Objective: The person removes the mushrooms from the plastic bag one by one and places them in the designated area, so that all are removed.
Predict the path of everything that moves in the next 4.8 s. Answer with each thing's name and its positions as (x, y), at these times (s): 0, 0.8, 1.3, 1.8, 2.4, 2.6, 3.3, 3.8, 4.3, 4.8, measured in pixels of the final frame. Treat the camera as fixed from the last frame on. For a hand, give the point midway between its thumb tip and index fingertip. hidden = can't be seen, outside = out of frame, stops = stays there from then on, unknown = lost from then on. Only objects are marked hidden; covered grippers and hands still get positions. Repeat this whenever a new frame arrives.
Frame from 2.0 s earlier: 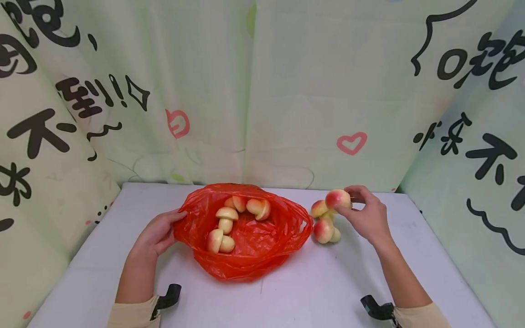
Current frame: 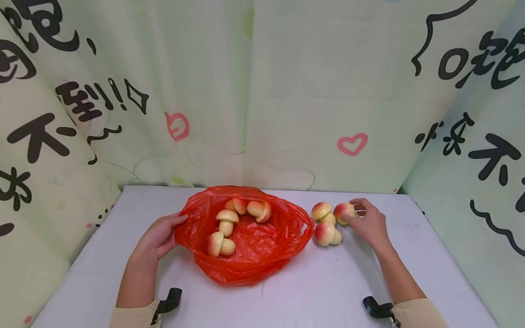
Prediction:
right hand: (351, 207) (351, 206) (351, 205) (351, 200) (336, 195) (329, 194) (300, 199) (277, 208) (256, 220) (238, 232)

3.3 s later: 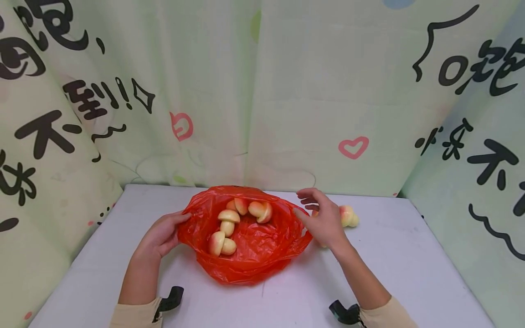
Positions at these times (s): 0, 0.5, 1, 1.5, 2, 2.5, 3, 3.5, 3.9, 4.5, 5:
red-capped cream mushroom: (221, 244) (221, 244) (221, 244) (221, 244) (221, 244) (221, 244) (222, 246) (222, 247) (224, 241) (231, 236) (237, 233)
right hand: (302, 200) (279, 209) (257, 220) (239, 231) (230, 239) (229, 241) (230, 243) (231, 243) (233, 238) (240, 232) (247, 229)

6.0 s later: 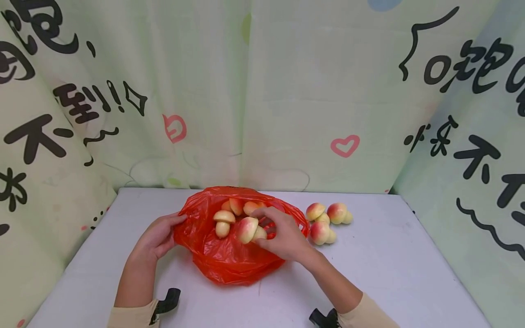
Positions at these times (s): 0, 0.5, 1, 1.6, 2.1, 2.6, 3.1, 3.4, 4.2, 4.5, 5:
red-capped cream mushroom: (251, 231) (262, 232) (279, 239) (298, 252) (314, 260) (320, 257) (319, 256) (320, 254) (320, 254) (313, 258) (313, 258)
right hand: (259, 227) (271, 228) (288, 235) (305, 248) (320, 255) (327, 252) (328, 250) (328, 250) (329, 250) (331, 248) (329, 233)

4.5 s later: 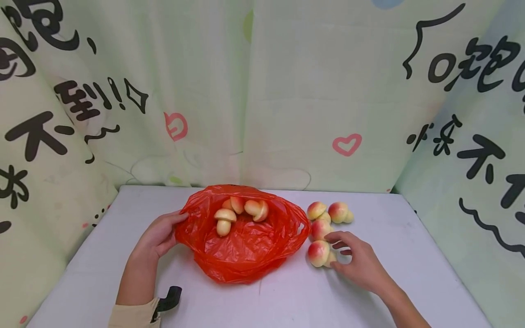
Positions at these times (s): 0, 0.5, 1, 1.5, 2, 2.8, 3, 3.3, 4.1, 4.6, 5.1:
right hand: (332, 247) (331, 232) (305, 220) (282, 209) (268, 206) (262, 203) (256, 205) (259, 207) (260, 209) (260, 212) (260, 217)

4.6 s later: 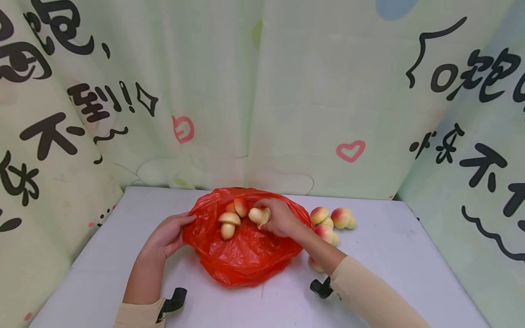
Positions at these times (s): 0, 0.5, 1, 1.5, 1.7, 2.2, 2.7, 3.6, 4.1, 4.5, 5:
red-capped cream mushroom: (259, 216) (261, 220) (268, 222) (276, 225) (280, 225) (290, 222) (311, 212) (334, 213) (342, 218) (348, 223) (352, 230)
right hand: (264, 216) (264, 220) (271, 221) (279, 224) (282, 223) (293, 222) (315, 212) (337, 212) (345, 217) (350, 222) (352, 229)

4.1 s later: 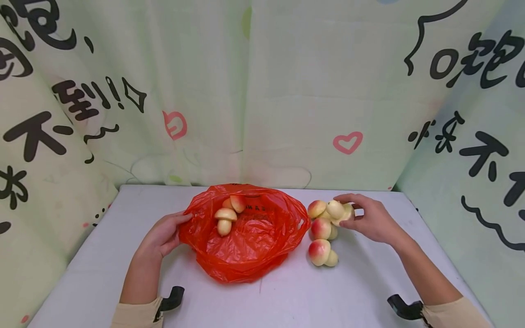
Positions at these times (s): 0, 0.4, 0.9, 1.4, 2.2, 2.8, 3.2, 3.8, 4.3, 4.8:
red-capped cream mushroom: (340, 212) (346, 217) (349, 224) (350, 226) stops
right hand: (343, 211) (347, 215) (350, 223) (352, 226) (351, 228) (351, 227) (351, 227) (347, 220) (333, 210) (316, 209)

